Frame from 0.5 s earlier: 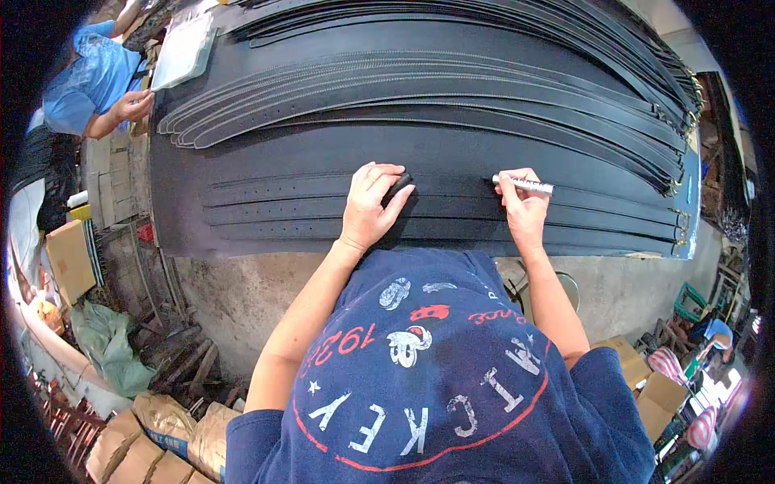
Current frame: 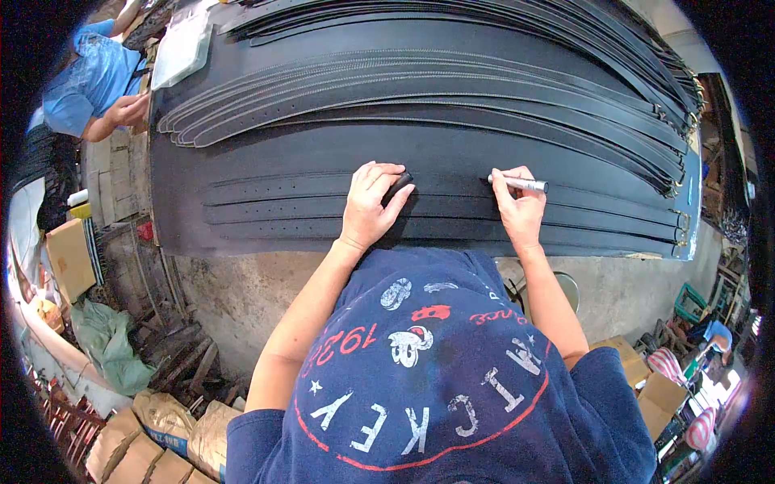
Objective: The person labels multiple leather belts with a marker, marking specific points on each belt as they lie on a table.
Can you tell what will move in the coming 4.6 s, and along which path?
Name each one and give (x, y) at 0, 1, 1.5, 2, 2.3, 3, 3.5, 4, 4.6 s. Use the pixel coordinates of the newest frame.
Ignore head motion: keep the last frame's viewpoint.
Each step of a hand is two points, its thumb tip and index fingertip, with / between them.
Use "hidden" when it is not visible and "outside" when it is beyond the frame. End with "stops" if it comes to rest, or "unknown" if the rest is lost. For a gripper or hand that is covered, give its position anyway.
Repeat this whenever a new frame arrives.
silver marker pen: (516, 183) (515, 179) (518, 182) (511, 187) (508, 192) (504, 181) (501, 181) (489, 182) (483, 187)
right hand: (494, 173)/(498, 181) (491, 169)/(496, 183) (494, 173)/(495, 178) (485, 180)/(490, 181) (483, 183)/(487, 179) (481, 173)/(483, 178) (477, 172)/(481, 179) (461, 175)/(465, 178) (455, 178)/(463, 183)

